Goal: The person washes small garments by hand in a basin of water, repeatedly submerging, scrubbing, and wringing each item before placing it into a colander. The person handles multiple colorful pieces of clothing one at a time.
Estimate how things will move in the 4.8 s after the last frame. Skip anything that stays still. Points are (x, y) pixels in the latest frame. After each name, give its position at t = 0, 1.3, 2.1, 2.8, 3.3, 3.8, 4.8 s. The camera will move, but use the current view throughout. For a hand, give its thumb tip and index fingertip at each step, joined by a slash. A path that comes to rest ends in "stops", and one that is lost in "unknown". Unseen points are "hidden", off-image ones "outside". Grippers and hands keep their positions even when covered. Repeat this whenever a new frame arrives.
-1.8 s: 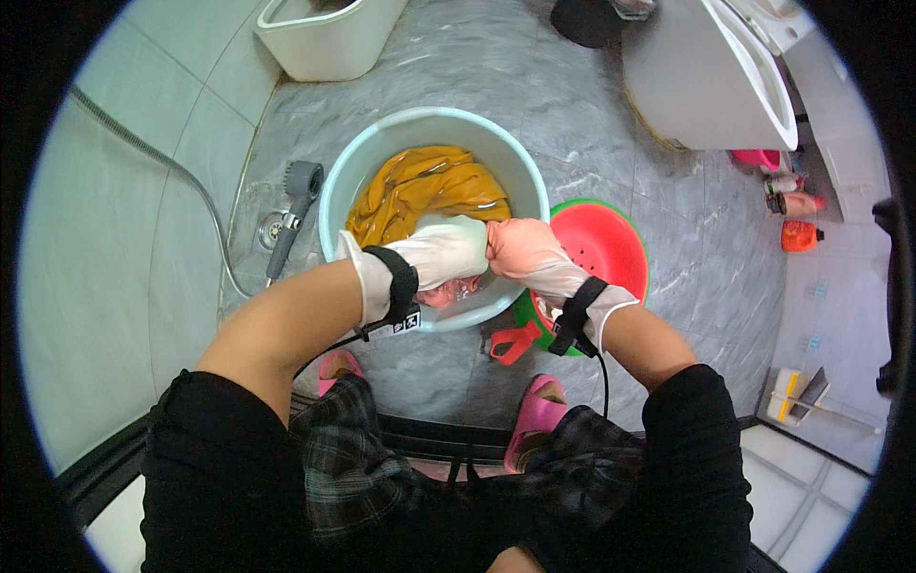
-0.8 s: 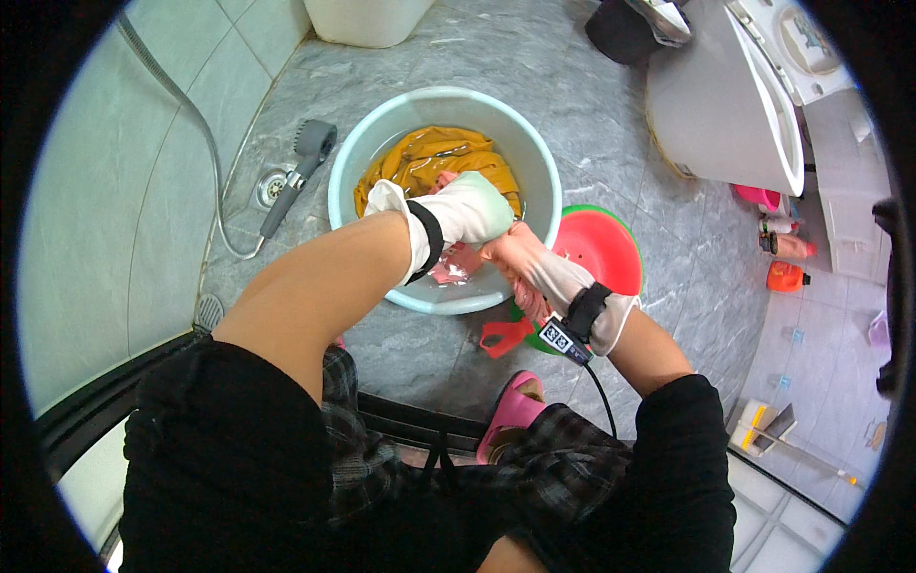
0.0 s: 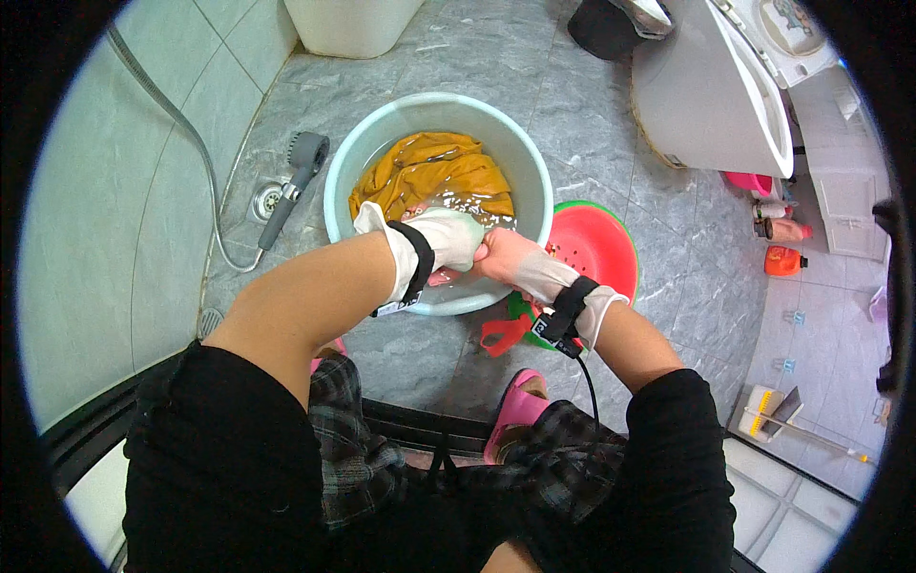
pink garment: (478, 254) (475, 255) (480, 253) (450, 274) (435, 289) (476, 256) (466, 259)
left hand: (472, 258)/(454, 265) (477, 252)/(448, 264) (485, 254)/(474, 263) (475, 234)/(471, 266) (472, 280)/(468, 289) (483, 247)/(475, 242) (467, 245)/(471, 235)
right hand: (469, 260)/(475, 263) (459, 273)/(470, 270) (473, 275)/(464, 254) (470, 279)/(485, 226) (480, 250)/(484, 239) (464, 263)/(457, 257) (470, 276)/(474, 261)

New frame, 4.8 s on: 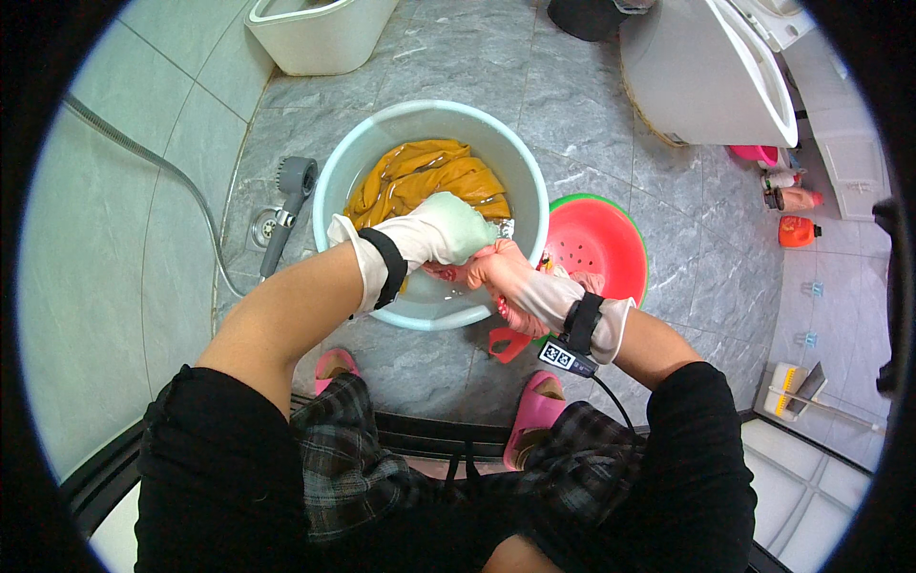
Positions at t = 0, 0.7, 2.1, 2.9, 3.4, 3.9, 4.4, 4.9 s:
pink garment: (465, 268) (464, 269) (446, 267) (508, 241) (483, 257) (480, 252) (503, 220) (457, 297)
left hand: (465, 253)/(468, 242) (463, 251)/(468, 238) (479, 235)/(491, 248) (503, 267)/(498, 285) (475, 270)/(458, 268) (461, 258)/(461, 233) (492, 224)/(478, 247) (466, 283)/(480, 257)
right hand: (470, 286)/(472, 270) (470, 284)/(461, 271) (493, 240)/(465, 209) (527, 229)/(524, 208) (479, 270)/(503, 270) (503, 273)/(494, 262) (519, 271)/(526, 207) (458, 259)/(447, 230)

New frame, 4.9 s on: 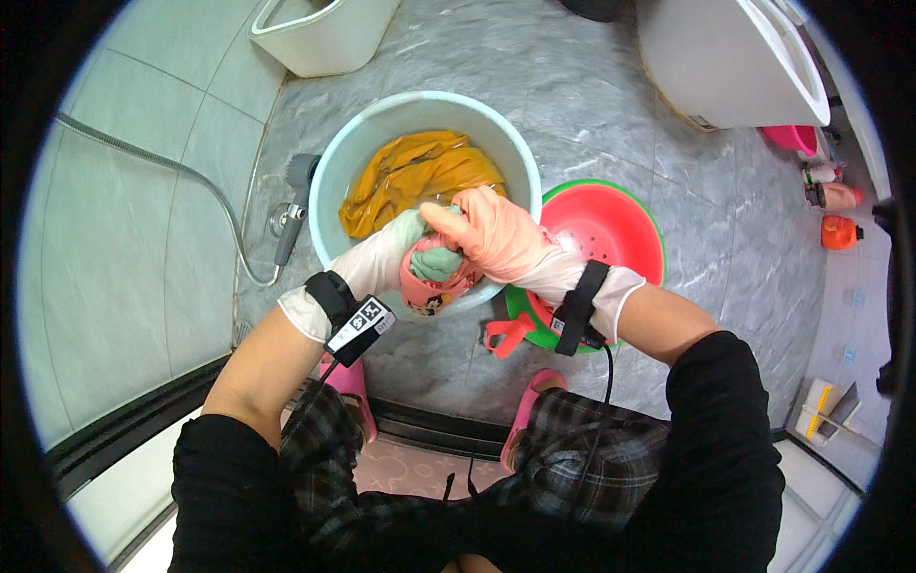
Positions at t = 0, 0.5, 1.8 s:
pink garment: (441, 286) (421, 278) (510, 270)
left hand: (455, 273)/(470, 246) (462, 251)/(449, 257) (457, 231)/(446, 230)
right hand: (442, 249)/(425, 219) (477, 230)/(433, 210) (453, 245)/(476, 243)

